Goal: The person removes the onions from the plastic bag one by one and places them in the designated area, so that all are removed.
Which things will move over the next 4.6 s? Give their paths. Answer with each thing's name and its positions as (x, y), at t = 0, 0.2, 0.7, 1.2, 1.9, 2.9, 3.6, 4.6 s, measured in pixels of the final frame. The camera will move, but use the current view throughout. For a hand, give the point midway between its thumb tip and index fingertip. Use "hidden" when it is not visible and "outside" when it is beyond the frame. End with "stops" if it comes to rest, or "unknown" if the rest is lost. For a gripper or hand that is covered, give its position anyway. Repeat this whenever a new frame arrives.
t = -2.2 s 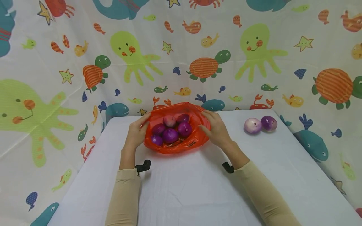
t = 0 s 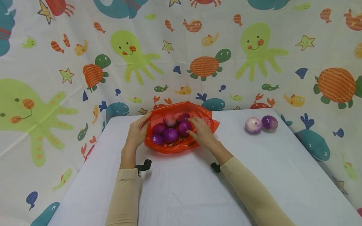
purple onion: (185, 128) (185, 128) (184, 128) (185, 131) (185, 129) (189, 126) (194, 122) (203, 118)
right hand: (183, 126) (181, 127) (179, 129) (179, 132) (179, 130) (185, 127) (190, 123) (199, 118)

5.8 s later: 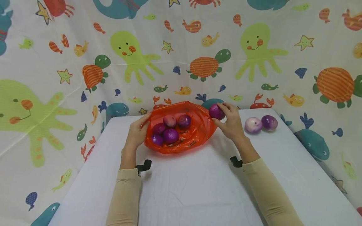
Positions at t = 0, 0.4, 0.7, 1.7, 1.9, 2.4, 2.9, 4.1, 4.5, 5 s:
purple onion: (217, 112) (221, 112) (224, 114) (235, 119) (236, 120) (236, 122) (237, 124) stops
right hand: (212, 112) (217, 112) (219, 113) (230, 117) (232, 118) (232, 121) stops

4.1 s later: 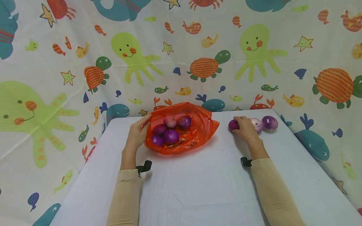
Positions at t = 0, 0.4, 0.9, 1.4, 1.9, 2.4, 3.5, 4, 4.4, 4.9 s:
right hand: (231, 124) (233, 125) (232, 123) (222, 114) (206, 115) (193, 119) (175, 127) (170, 128) (167, 131) (165, 136)

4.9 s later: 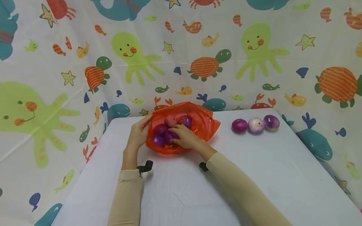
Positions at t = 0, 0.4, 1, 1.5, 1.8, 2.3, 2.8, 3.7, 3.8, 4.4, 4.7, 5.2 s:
violet onion: (171, 137) (172, 137) (172, 139) (174, 133) (179, 132) (186, 127) (191, 124) (198, 117) (201, 116) (208, 111) (213, 110) (221, 111)
right hand: (165, 135) (166, 137) (165, 139) (167, 134) (172, 134) (180, 129) (186, 126) (194, 117) (196, 116) (203, 112) (208, 110) (216, 111)

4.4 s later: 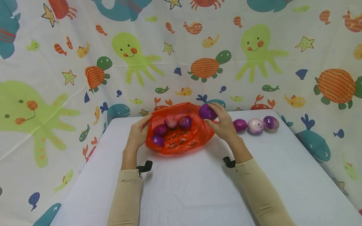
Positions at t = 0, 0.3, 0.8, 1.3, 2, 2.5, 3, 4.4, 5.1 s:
violet onion: (208, 112) (213, 110) (221, 111) (226, 115) (226, 119) (225, 121) (224, 123) stops
right hand: (203, 112) (208, 110) (216, 111) (222, 115) (222, 119) (222, 120) (220, 124) (220, 125) (216, 114)

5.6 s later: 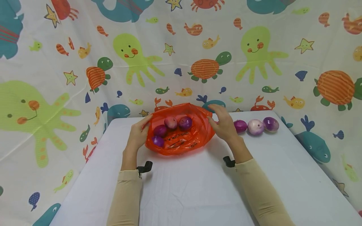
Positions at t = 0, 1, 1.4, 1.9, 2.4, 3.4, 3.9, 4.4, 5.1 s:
purple and white onion: (186, 123) (186, 123) (185, 123) (185, 123) (186, 125) (186, 126) (183, 123) (196, 123) (211, 120)
right hand: (204, 112) (180, 122) (179, 122) (179, 124) (178, 127) (179, 126) (177, 125) (190, 124) (206, 120)

